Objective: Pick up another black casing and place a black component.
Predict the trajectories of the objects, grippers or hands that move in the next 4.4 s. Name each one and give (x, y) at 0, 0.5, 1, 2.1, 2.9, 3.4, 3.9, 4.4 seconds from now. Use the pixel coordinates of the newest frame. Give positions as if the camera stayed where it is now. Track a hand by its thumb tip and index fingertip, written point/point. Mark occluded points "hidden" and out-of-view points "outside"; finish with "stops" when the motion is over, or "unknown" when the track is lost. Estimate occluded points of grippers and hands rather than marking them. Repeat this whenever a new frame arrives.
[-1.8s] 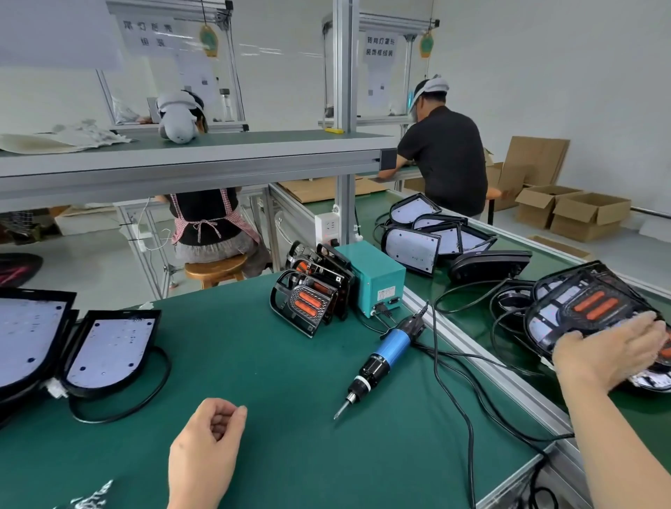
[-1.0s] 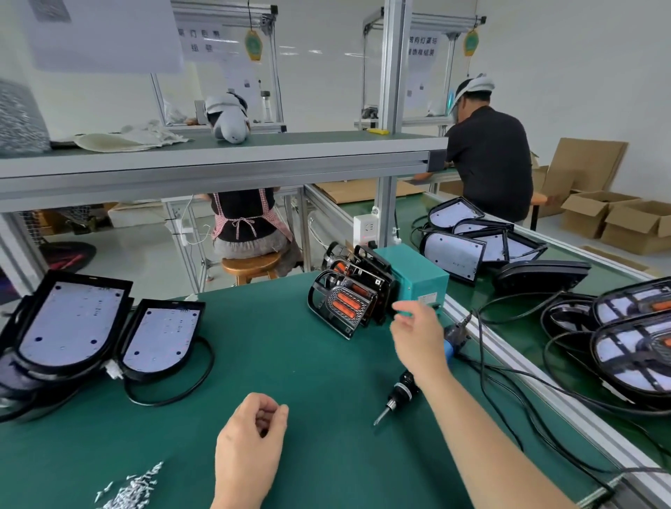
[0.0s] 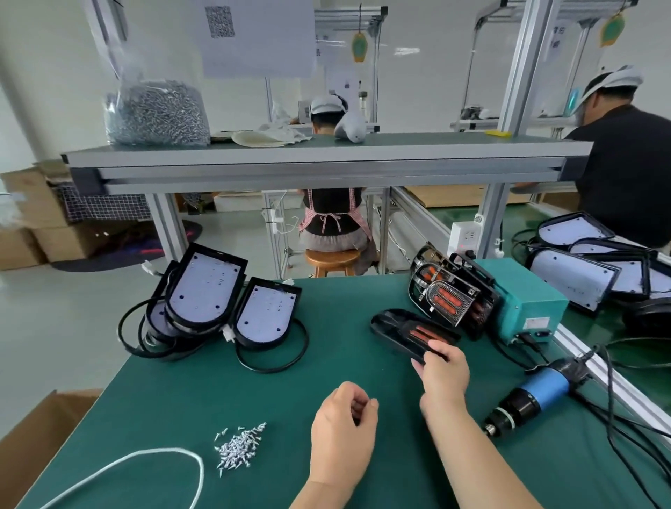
black frame component with two orange strips: (414, 335) (406, 343) (398, 340) (394, 341) (400, 340) (433, 355) (433, 350) (376, 411)
black casing with white LED board and cable: (204, 289) (204, 289) (209, 286) (207, 263) (265, 239) (330, 367) (373, 440) (377, 435)
left hand: (373, 398)/(368, 408) (310, 349)/(312, 355) (197, 270)/(158, 260) (170, 256)/(164, 260) (235, 245)/(239, 258) (299, 374)/(302, 384) (334, 404)/(328, 414) (316, 396)/(321, 396)
right hand: (428, 358)/(429, 344) (436, 358)/(446, 344) (428, 355)/(438, 340) (425, 353)/(435, 338) (428, 352)/(438, 340) (476, 355)/(482, 344) (483, 310)/(476, 308) (387, 352)/(387, 348)

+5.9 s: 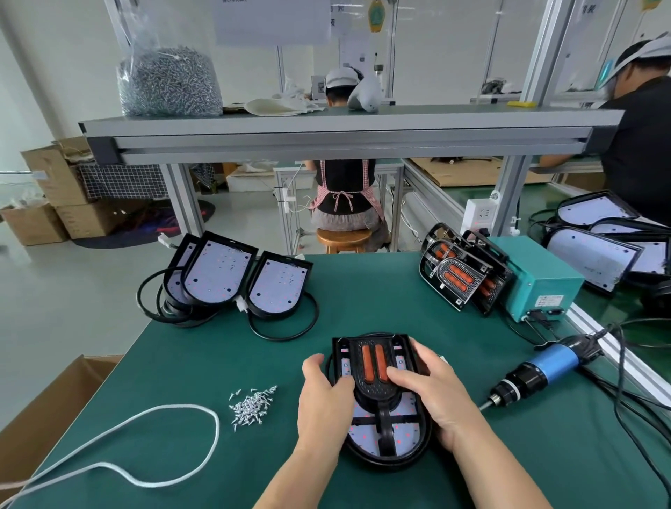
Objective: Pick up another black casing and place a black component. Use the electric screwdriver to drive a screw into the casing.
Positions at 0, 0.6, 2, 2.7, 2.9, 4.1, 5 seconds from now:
black frame component with two orange strips: (377, 386) (380, 388) (380, 391) (375, 389) (374, 391) (390, 391) (390, 391)
blue and black electric screwdriver: (548, 366) (548, 366) (400, 303) (347, 320) (358, 318) (416, 311) (450, 316)
small silver screw: hidden hidden hidden (268, 388) (274, 380) (311, 363) (337, 365)
left hand: (345, 374)/(324, 350) (363, 369)/(340, 337) (359, 364)/(336, 347) (355, 374)/(345, 357) (359, 366)/(344, 354) (307, 366)/(315, 364) (334, 369)/(335, 371)
right hand: (387, 374)/(389, 341) (466, 341)/(491, 328) (361, 305)/(370, 304) (313, 324)/(323, 327) (322, 320)/(334, 327) (379, 303)/(392, 312) (411, 302)/(421, 316)

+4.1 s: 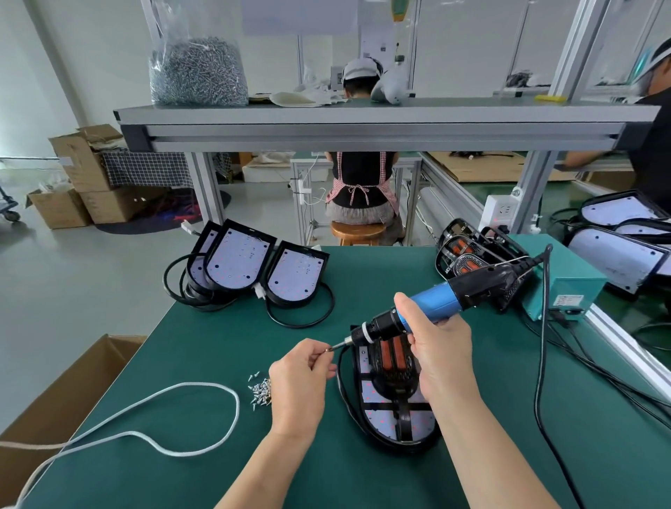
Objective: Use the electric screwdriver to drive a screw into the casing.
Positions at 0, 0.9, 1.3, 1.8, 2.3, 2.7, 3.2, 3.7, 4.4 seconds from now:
black frame component with two orange strips: (395, 378) (395, 378) (395, 378) (395, 378) (414, 379) stops
black casing with white LED board and cable: (396, 390) (396, 390) (396, 390) (396, 390) (414, 391) stops
blue and black electric screwdriver: (435, 303) (471, 310) (488, 294) (496, 295) (543, 277) (530, 270) (508, 265) (489, 256) (485, 259)
small silver screw: (328, 349) (354, 353) (372, 353) (378, 352) (442, 346) stops
left hand: (324, 353)/(332, 351) (350, 356)/(351, 358) (366, 357)/(364, 364) (382, 351)/(375, 354) (411, 355)/(375, 343) (406, 356)/(389, 349) (407, 355)/(390, 348) (407, 356)/(392, 349) (405, 357)/(397, 352)
right hand: (397, 294)/(410, 303) (429, 294)/(439, 309) (451, 277)/(464, 281) (486, 259)/(488, 269) (529, 243)/(536, 256) (509, 241)/(515, 251) (484, 238)/(490, 244) (459, 237)/(466, 246) (451, 248)/(460, 258)

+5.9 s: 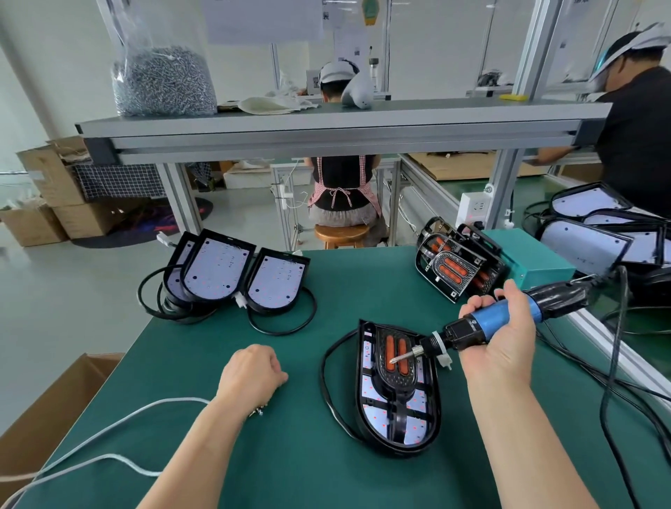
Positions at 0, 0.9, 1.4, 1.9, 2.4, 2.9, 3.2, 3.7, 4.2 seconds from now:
blue and black electric screwdriver: (503, 317) (497, 327) (525, 328) (524, 330) (523, 334) (544, 324) (519, 316) (494, 316) (486, 314)
small silver screw: hidden (353, 350) (392, 358) (393, 363) (400, 360) (415, 373) (427, 403) (425, 411) (422, 410)
left hand: (283, 370)/(274, 373) (342, 349)/(346, 344) (391, 369)/(394, 362) (393, 370)/(394, 365) (393, 369)/(404, 363) (372, 352)/(343, 325) (407, 371)/(373, 366) stops
right hand: (498, 280)/(495, 293) (495, 286)/(492, 301) (530, 284)/(520, 300) (522, 288)/(517, 305) (520, 293)/(517, 309) (535, 285)/(538, 294) (494, 282)/(505, 294) (466, 290)/(476, 295) (456, 296)/(468, 305)

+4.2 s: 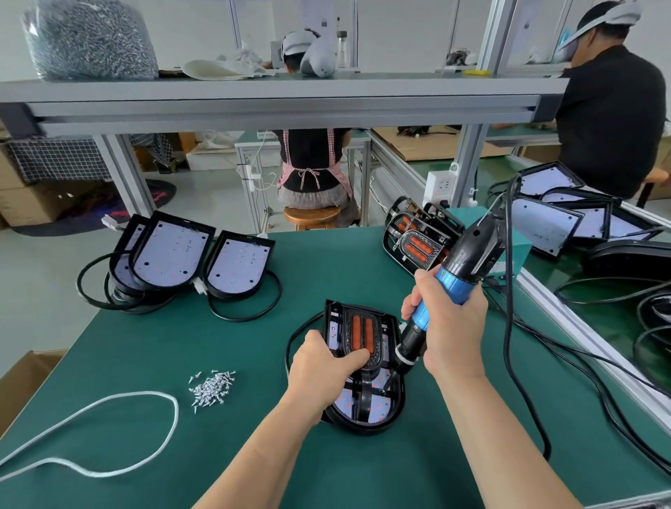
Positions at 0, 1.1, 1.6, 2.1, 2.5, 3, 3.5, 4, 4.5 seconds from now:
blue and black electric screwdriver: (447, 291) (480, 311) (460, 333) (461, 334) (460, 332) (468, 296) (460, 280) (461, 285) (467, 287)
small silver screw: hidden hidden hidden hidden (258, 346) (331, 344) (336, 347) stops
left hand: (372, 348)/(341, 345) (356, 346)/(326, 351) (243, 356)/(244, 353) (217, 367)/(232, 366) (245, 339)/(255, 335) (330, 355)/(328, 336) (339, 356)/(335, 338) (339, 361)/(337, 342) (342, 353)/(338, 340)
right hand: (417, 273)/(429, 282) (474, 275)/(471, 287) (464, 298)/(455, 310) (465, 299)/(453, 312) (463, 299)/(457, 312) (464, 259)/(465, 270) (455, 244)/(458, 258) (454, 246)/(457, 258) (460, 249)/(464, 257)

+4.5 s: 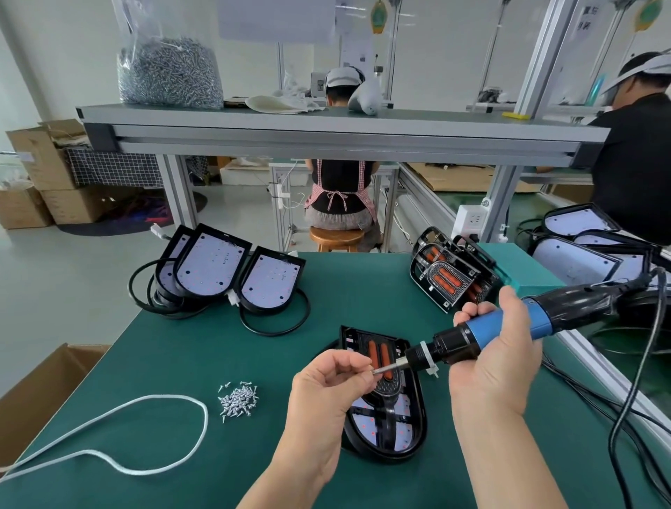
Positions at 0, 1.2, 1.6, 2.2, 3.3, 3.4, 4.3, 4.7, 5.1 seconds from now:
blue and black electric screwdriver: (503, 325) (489, 328) (454, 308) (409, 303) (418, 304) (436, 299) (481, 371) stops
small silver screw: (372, 373) (366, 371) (367, 400) (357, 407) hidden hidden hidden hidden hidden
left hand: (373, 378)/(371, 365) (364, 380)/(375, 365) (355, 340)/(339, 361) (366, 361)/(339, 376) (370, 359)/(341, 376) (370, 358)/(341, 377) (254, 368)/(248, 373) (267, 375)/(252, 375) (255, 355)/(252, 362)
right hand: (498, 287)/(501, 295) (481, 291)/(487, 301) (434, 281)/(447, 288) (381, 285)/(396, 280) (383, 294)/(390, 277) (400, 286)/(412, 269) (486, 333)/(474, 348) stops

